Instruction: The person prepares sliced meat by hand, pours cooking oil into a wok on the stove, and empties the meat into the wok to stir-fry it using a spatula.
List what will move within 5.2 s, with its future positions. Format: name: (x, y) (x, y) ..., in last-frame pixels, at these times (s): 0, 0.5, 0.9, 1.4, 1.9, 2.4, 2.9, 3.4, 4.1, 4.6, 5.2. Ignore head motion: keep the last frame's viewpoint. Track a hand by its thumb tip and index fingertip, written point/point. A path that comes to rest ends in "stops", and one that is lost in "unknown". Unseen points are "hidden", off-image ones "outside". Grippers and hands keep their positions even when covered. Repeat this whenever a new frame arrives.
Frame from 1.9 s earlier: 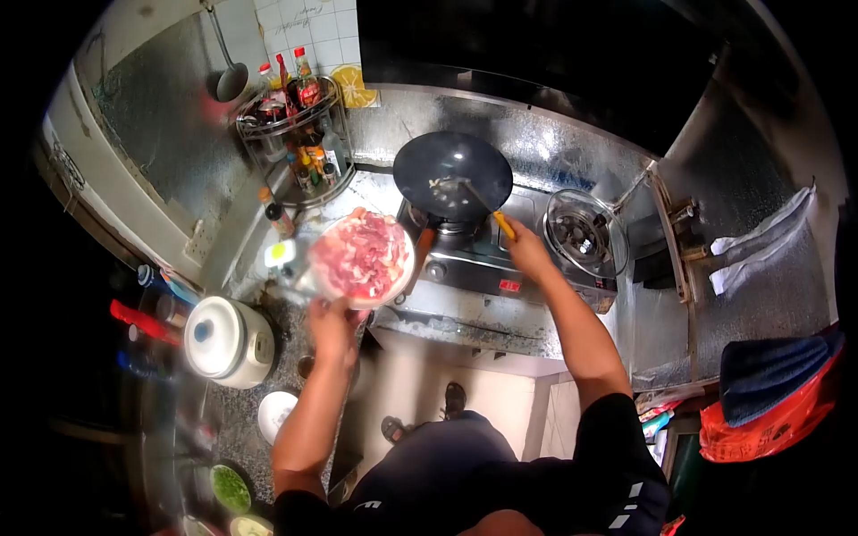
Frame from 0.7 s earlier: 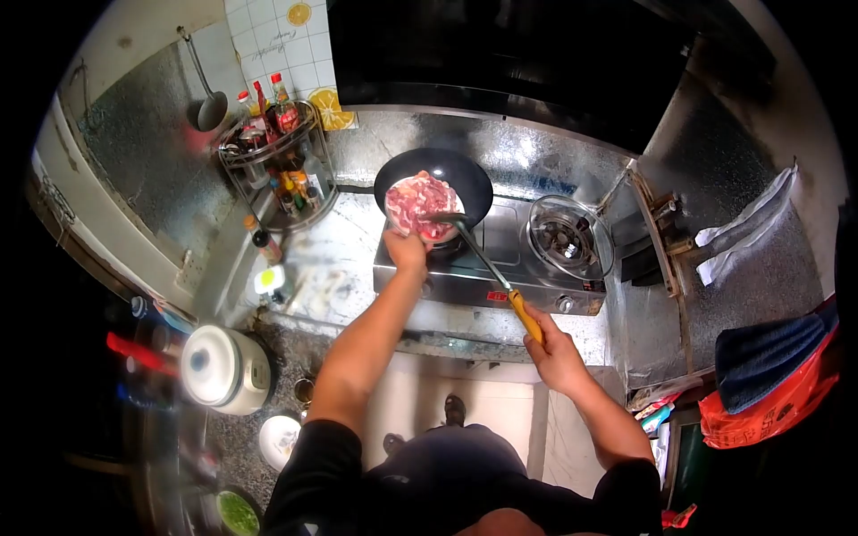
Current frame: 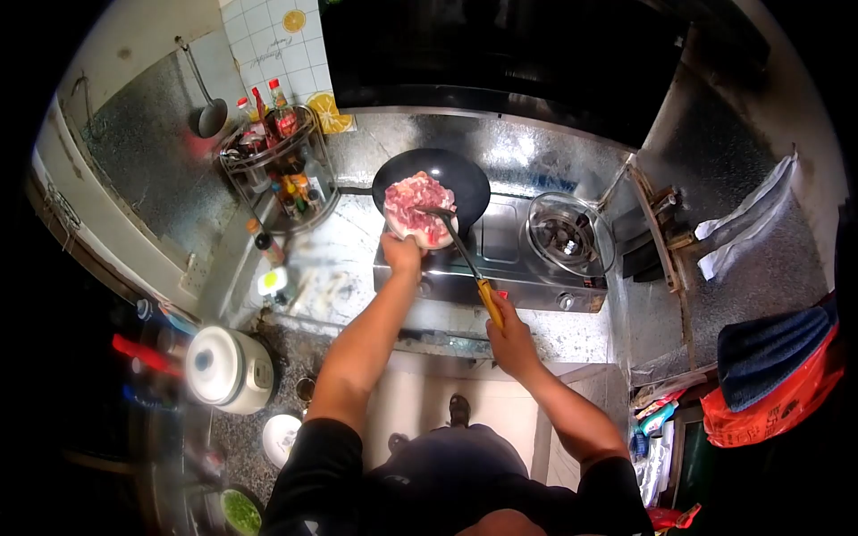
white floral plate with pink meat juice: (420, 214) (425, 215) (420, 211) (419, 211) (409, 205) (400, 209) (327, 273) (311, 349) (321, 340) stops
sliced pink meat: (418, 205) (418, 207) (413, 203) (423, 187) (430, 206) (428, 197) (428, 197) (428, 197) (428, 197) (424, 196) (415, 197)
metal spatula with yellow handle: (472, 267) (482, 246) (503, 261) (477, 241) (481, 253) (491, 212) (472, 216) (478, 221) (455, 219) (442, 190) (446, 188)
left hand: (411, 237)/(400, 233) (413, 236)/(402, 233) (407, 229)/(396, 224) (409, 226)/(399, 222) (400, 221)/(389, 220) (390, 224)/(377, 223) (316, 306)/(309, 302) (314, 374)/(307, 370) (331, 358)/(323, 354) (359, 296)/(361, 297) (425, 293)/(420, 290)
right hand: (491, 324)/(496, 293) (489, 285)/(495, 260) (539, 323)/(540, 290) (496, 286)/(499, 260) (511, 313)/(512, 286) (516, 269)/(518, 244) (501, 241)/(491, 224) (514, 242)/(505, 222) (485, 242)/(478, 228) (459, 199)/(459, 193) (455, 186)/(459, 185)

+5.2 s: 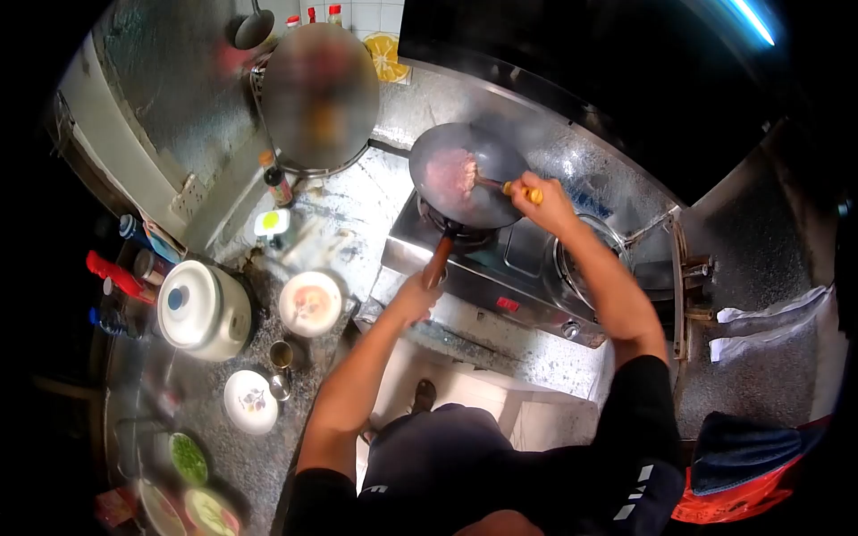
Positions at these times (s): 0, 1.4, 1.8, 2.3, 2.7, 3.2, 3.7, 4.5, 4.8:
sliced pink meat: (452, 176) (461, 185) (459, 180) (458, 183) (457, 183) (458, 183) (464, 175) (473, 177) (461, 169)
metal spatula with yellow handle: (504, 186) (529, 203) (525, 203) (543, 206) (509, 193) (521, 167) (515, 158) (542, 183) (501, 173)
right hand: (516, 188)/(519, 187) (542, 192)/(535, 196) (552, 193)/(543, 197) (564, 197)/(555, 204) (534, 182)/(526, 187) (539, 129)/(535, 144) (523, 142)/(524, 153) (572, 160)/(563, 170) (509, 173)/(507, 177)

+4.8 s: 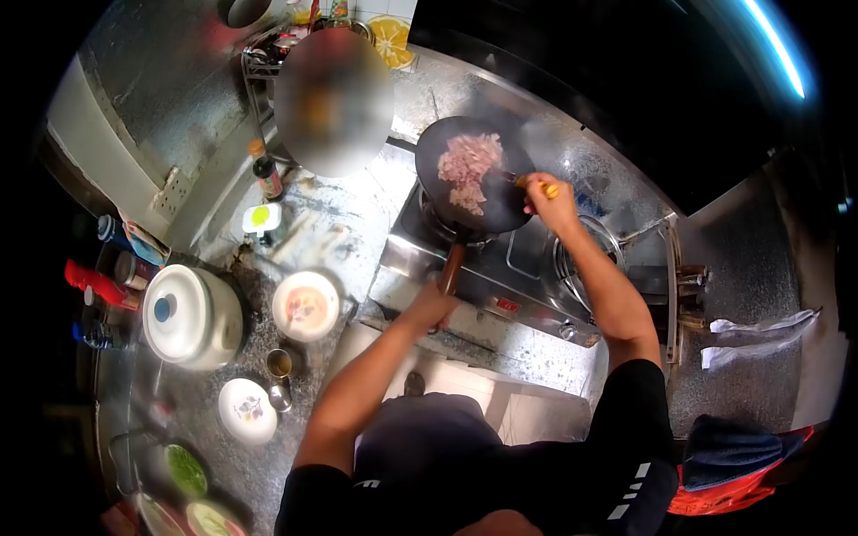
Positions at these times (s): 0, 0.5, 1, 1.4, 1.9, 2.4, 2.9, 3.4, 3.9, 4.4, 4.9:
sliced pink meat: (469, 167) (465, 183) (461, 174) (473, 187) (469, 188) (470, 186) (471, 187) (480, 180) stops
metal spatula with yellow handle: (520, 181) (536, 213) (529, 214) (542, 201) (542, 202) (534, 201) (529, 199) (527, 211) (491, 265) (490, 251) (490, 251)
small round metal lid: (280, 397) (280, 397) (280, 397) (280, 397) (280, 397) (280, 397) (280, 397) (280, 397) (280, 397) (281, 402) (280, 370)
left hand: (457, 302)/(450, 295) (460, 303)/(453, 294) (462, 302)/(456, 293) (461, 301)/(454, 294) (460, 303)/(454, 294) (454, 295)/(448, 287) (459, 297)/(451, 292) (423, 297)/(424, 299) (366, 377)/(368, 376) (292, 396)/(278, 394) (317, 388)/(301, 379)
right hand: (530, 182)/(526, 186) (552, 219)/(545, 223) (565, 203)/(554, 206) (564, 188)/(553, 193) (568, 192)/(558, 196) (549, 183)/(542, 191) (562, 189)/(551, 194) (534, 219)/(533, 214) (495, 296)/(476, 266) (511, 364)/(508, 345) (446, 373)/(442, 367)

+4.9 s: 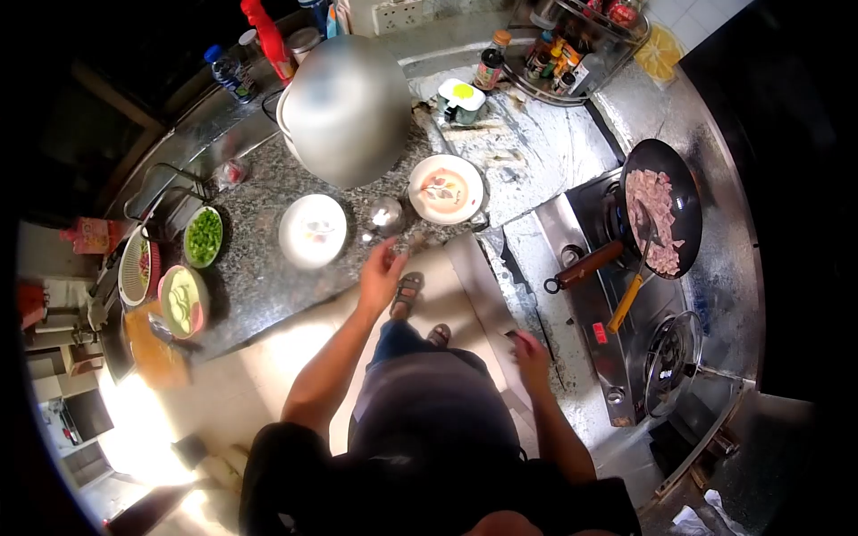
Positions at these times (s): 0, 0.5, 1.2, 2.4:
white floral plate with pink meat juice: (445, 189) (448, 188) (348, 304) (675, 227)
left hand: (404, 258)/(395, 241) (329, 377)/(325, 373) (321, 333)/(332, 308) (653, 242)/(652, 224)
right hand: (516, 341)/(516, 334) (467, 212)/(463, 212) (409, 328)/(405, 327) (663, 191)/(663, 189)

